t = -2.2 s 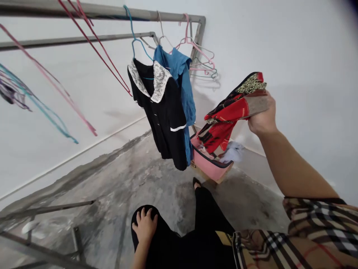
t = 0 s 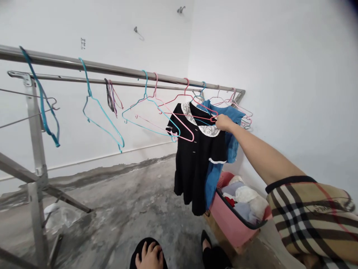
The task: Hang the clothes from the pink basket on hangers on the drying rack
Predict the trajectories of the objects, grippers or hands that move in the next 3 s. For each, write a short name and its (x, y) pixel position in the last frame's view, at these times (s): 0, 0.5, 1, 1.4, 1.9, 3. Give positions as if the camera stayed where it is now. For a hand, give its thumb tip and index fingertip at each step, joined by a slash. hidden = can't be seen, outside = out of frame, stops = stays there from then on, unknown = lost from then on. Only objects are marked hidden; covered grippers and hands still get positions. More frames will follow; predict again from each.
black top with white lace collar: (196, 157) (195, 154) (199, 152) (201, 154) (197, 152) (221, 188)
right hand: (218, 125)/(216, 123) (208, 132)/(205, 129) (211, 128)/(207, 118) (209, 127)/(205, 129) (205, 130)/(207, 132) (232, 142)/(231, 141)

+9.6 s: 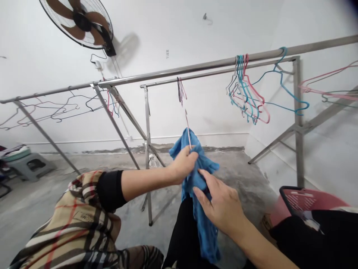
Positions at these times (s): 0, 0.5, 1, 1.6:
blue ruffled dress: (197, 183) (161, 153) (142, 136) (173, 166)
pale pink hanger: (189, 133) (155, 111) (132, 95) hidden
right hand: (199, 186)/(200, 173) (233, 211)/(229, 208) (239, 227)/(236, 227) (254, 238)/(251, 237)

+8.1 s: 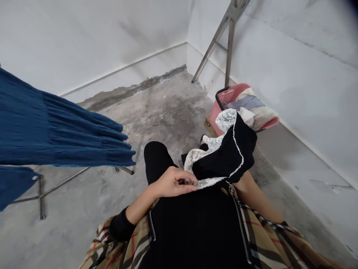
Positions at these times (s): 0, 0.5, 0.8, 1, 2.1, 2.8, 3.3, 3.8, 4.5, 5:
black top with white lace collar: (227, 153) (226, 153) (220, 150) (199, 148) (113, 186) (115, 166) (141, 153) (162, 151) (196, 152) (185, 149)
white wire hanger: hidden hidden outside outside outside outside (206, 155) (199, 154) (234, 136) (202, 123)
left hand: (195, 186)/(197, 184) (199, 169)/(196, 168) (180, 143)/(180, 143) (153, 129)/(156, 128) (99, 167)/(104, 176) (90, 141)/(97, 145) (126, 126)/(130, 131) (164, 129)/(163, 130) (185, 137)/(186, 127) (157, 138)/(159, 129)

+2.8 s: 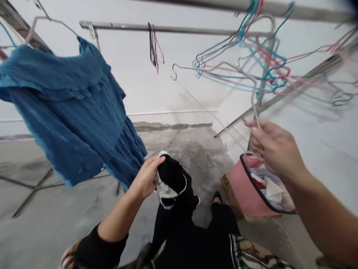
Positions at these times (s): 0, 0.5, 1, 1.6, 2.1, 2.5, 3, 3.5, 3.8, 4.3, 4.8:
black top with white lace collar: (172, 183) (190, 182) (202, 187) (239, 200) (228, 193) (215, 196) (219, 197) (222, 203) (214, 185) (229, 192) (238, 194)
white wire hanger: (235, 90) (244, 209) (237, 205) (278, 197) (243, 176) (238, 185) (218, 172) (221, 177) (212, 161) (230, 168) (248, 169)
left hand: (168, 158)/(166, 162) (190, 157)/(186, 161) (208, 169)/(205, 169) (232, 182)/(232, 174) (211, 174)/(212, 168) (208, 179)/(212, 174) (185, 175)/(186, 173) (181, 177)/(182, 173) (180, 168)/(180, 164) (193, 167)/(193, 165) (191, 161)/(193, 160)
right hand: (248, 130)/(244, 127) (247, 206)/(236, 207) (241, 202)/(231, 209) (258, 192)/(251, 193) (246, 199)/(244, 202) (231, 182)/(226, 182) (258, 186)/(253, 182) (275, 194)/(263, 190) (264, 200)/(258, 194) (269, 187)/(257, 181) (288, 189)/(275, 186)

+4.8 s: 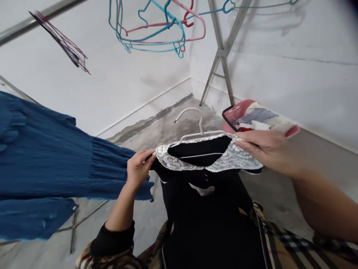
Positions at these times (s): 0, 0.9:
black top with white lace collar: (201, 166) (174, 155)
white wire hanger: (200, 138) (165, 138)
left hand: (155, 155)/(157, 152) (197, 161)/(188, 151)
right hand: (238, 141)/(231, 141) (193, 168)/(191, 145)

